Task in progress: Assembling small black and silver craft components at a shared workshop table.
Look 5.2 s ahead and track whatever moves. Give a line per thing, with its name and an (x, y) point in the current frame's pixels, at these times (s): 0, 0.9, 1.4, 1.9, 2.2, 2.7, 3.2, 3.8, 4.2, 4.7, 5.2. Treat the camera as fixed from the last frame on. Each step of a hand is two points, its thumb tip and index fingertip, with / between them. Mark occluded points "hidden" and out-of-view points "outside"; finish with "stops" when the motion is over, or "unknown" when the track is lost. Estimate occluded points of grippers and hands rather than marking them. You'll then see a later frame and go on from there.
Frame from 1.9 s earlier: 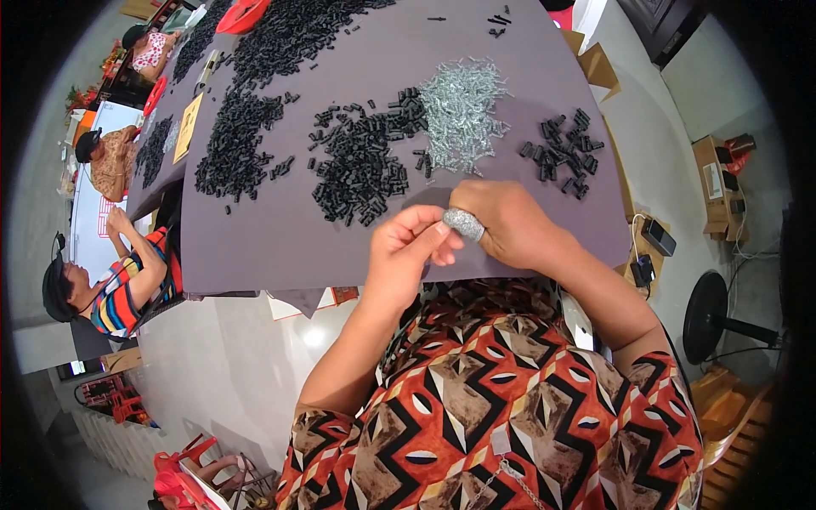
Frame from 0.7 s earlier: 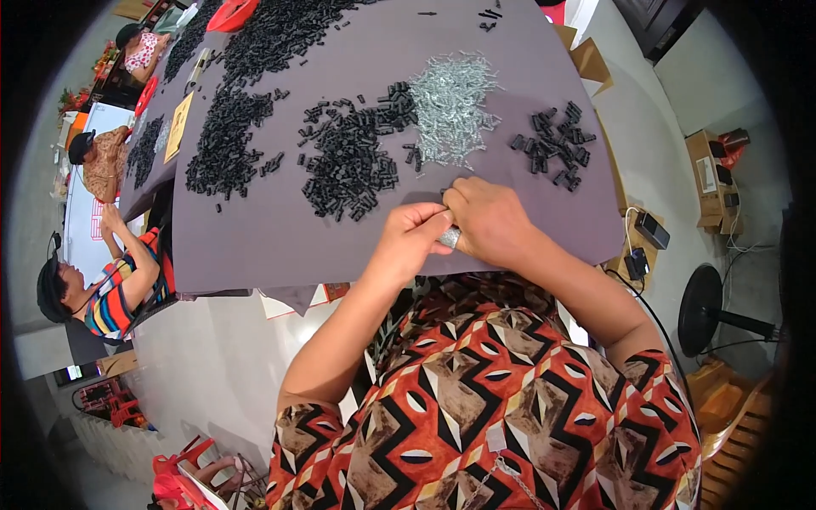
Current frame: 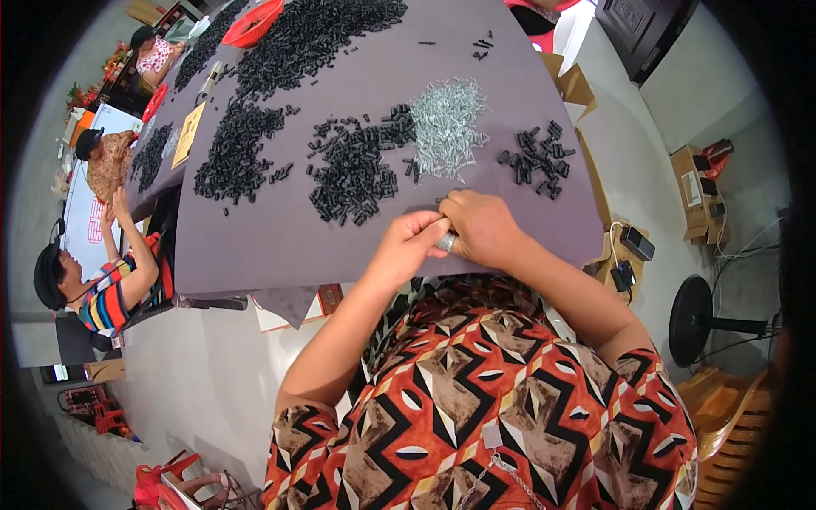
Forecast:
left hand: (441, 220)/(452, 225) (427, 197)/(426, 189) (434, 201)/(431, 194) (435, 199)/(432, 193) (435, 203)/(434, 192) (437, 204)/(436, 186) (436, 220)/(437, 207) (430, 206)/(431, 195) (407, 180)/(406, 168) (401, 179)/(399, 173) (399, 165)/(400, 155)
right hand: (442, 234)/(452, 216) (467, 190)/(463, 178) (468, 189)/(458, 174) (467, 190)/(460, 175) (449, 203)/(447, 188) (455, 207)/(450, 192) (465, 228)/(450, 205) (477, 191)/(468, 178) (476, 189)/(465, 172) (467, 198)/(458, 182) (431, 201)/(422, 190)

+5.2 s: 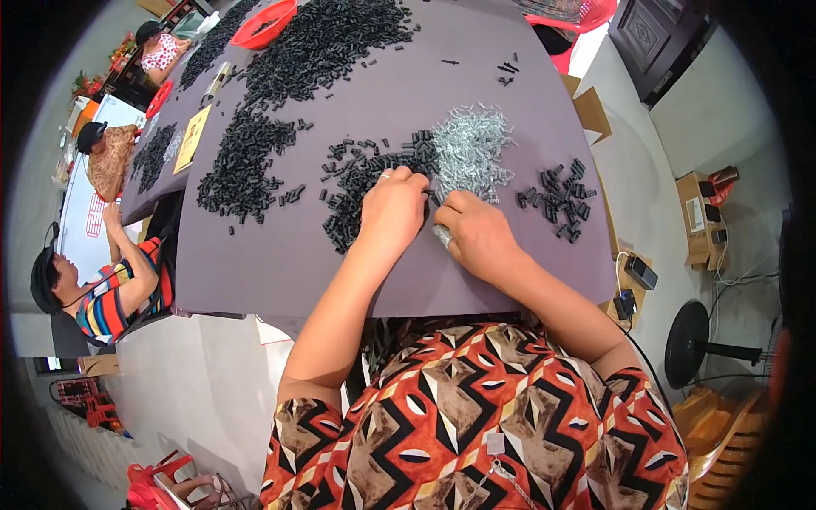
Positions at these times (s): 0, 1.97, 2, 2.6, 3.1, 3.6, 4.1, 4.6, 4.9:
small black plastic sleeve: hidden (425, 237) (424, 237) (446, 254) (451, 258) (438, 246) (447, 249) (451, 249) (453, 245)
left hand: (419, 194)/(421, 184) (425, 245)/(425, 232) (424, 245)/(424, 232) (440, 261)/(444, 249) (446, 269)/(452, 264) (434, 251)/(440, 242) (439, 255)/(445, 248) (445, 253)/(450, 251) (449, 248)/(454, 248)
right hand: (450, 235)/(443, 224) (457, 232)/(452, 221) (457, 231)/(452, 221) (461, 261)/(463, 246) (470, 259)/(469, 240) (463, 245)/(459, 238) (474, 257)/(456, 245) stops

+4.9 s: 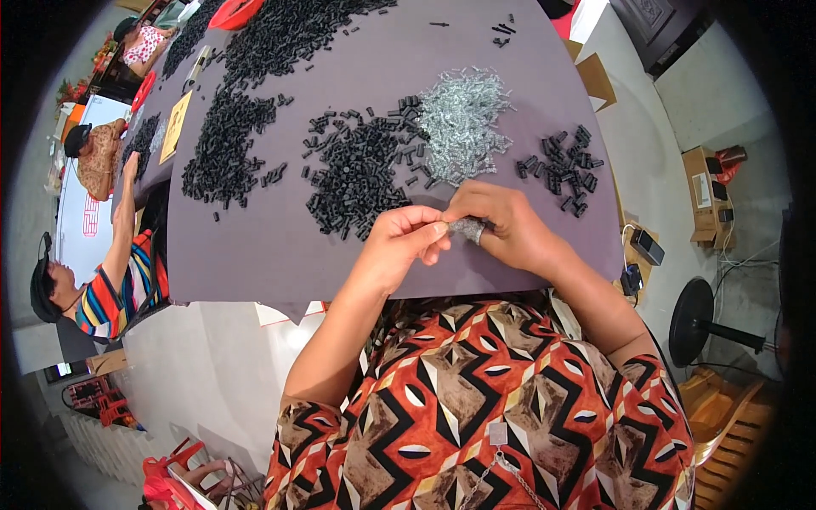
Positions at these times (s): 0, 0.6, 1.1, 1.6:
left hand: (442, 224)/(448, 224) (445, 204)/(451, 201) (441, 200)/(455, 200) (447, 204)/(461, 207)
right hand: (472, 228)/(453, 218) (456, 220)/(445, 183) (458, 221)/(441, 186) (451, 225)/(458, 202)

